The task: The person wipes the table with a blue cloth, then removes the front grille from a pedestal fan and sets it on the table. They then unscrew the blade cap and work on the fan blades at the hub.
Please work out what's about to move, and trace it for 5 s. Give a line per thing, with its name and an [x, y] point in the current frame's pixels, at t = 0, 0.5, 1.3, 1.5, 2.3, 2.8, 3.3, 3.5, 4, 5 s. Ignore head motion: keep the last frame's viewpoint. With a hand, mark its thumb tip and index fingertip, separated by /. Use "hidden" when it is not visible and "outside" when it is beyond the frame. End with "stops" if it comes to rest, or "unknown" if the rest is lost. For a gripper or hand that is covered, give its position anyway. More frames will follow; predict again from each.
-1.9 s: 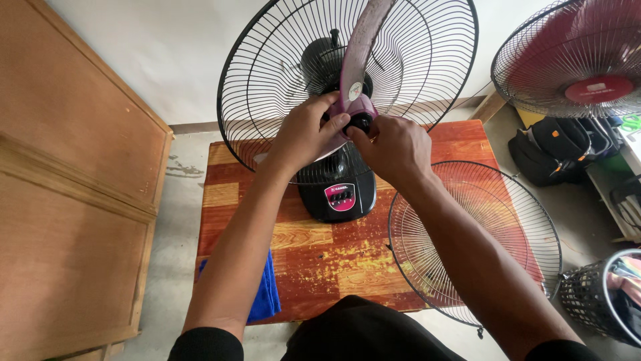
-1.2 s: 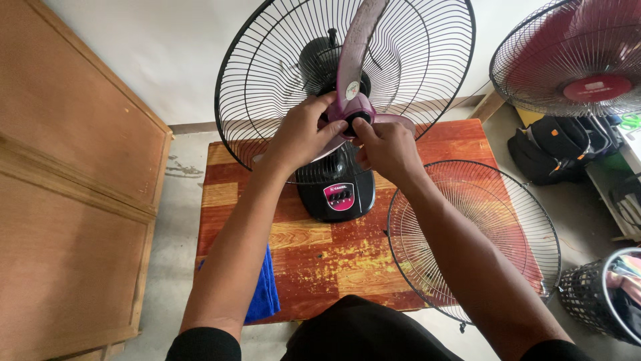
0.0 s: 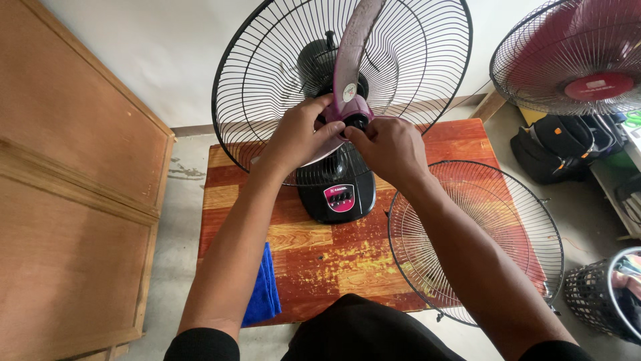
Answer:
black fan blade cap: [356, 123] [354, 123] [355, 124] [355, 123] [356, 124] [352, 123] [348, 125] [344, 125] [336, 123] [328, 121]
left hand: [343, 127]/[337, 95] [344, 123]/[340, 93] [345, 124]/[341, 93] [344, 125]/[339, 94] [339, 135]/[339, 94] [336, 134]/[334, 93] [333, 135]/[330, 94] [329, 136]/[328, 95] [318, 131]/[318, 94] [312, 132]/[311, 91]
right hand: [348, 131]/[371, 144] [356, 122]/[357, 146] [363, 132]/[363, 147] [351, 135]/[370, 139] [349, 126]/[365, 151] [348, 125]/[356, 150] [345, 124]/[349, 151] [345, 123]/[344, 152] [338, 120]/[332, 147] [320, 127]/[339, 138]

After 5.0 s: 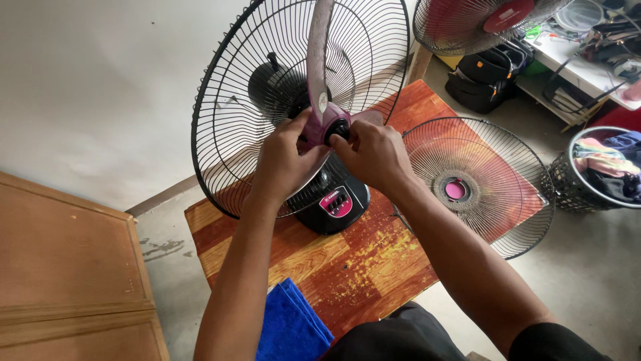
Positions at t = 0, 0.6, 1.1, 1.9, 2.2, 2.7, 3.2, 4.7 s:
right hand: [333, 140]/[352, 143] [340, 125]/[345, 153] [334, 144]/[355, 140] [340, 127]/[346, 152] [345, 122]/[349, 155] [339, 142]/[359, 135] [337, 135]/[356, 138] [336, 147]/[354, 133]

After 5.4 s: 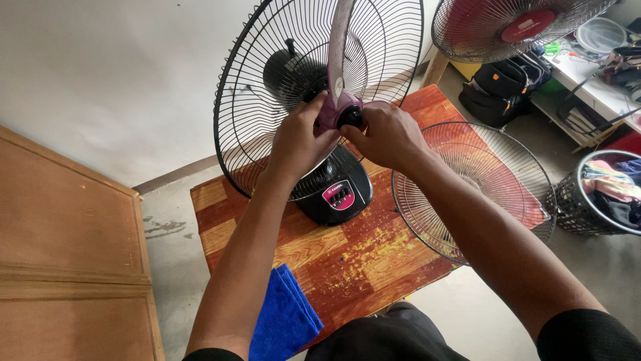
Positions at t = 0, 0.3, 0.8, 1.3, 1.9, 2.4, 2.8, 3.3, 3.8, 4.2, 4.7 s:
right hand: [344, 131]/[363, 131] [345, 126]/[364, 139] [350, 124]/[370, 134] [350, 134]/[369, 110] [348, 133]/[366, 121] [346, 130]/[366, 125] [347, 121]/[367, 134] [362, 109]/[357, 137] [346, 127]/[367, 126] [347, 124]/[367, 127] [355, 111]/[356, 138]

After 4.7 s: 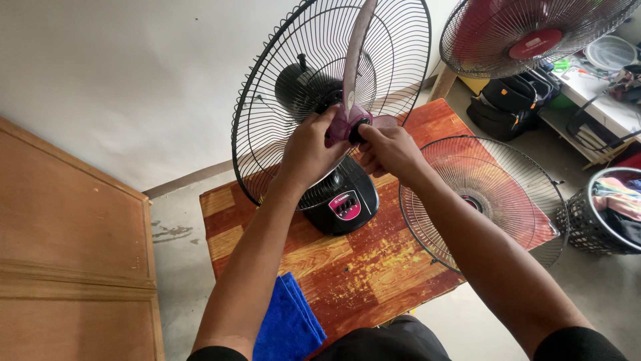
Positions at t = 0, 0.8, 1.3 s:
right hand: [364, 125]/[364, 151] [356, 147]/[377, 129] [354, 142]/[375, 138]

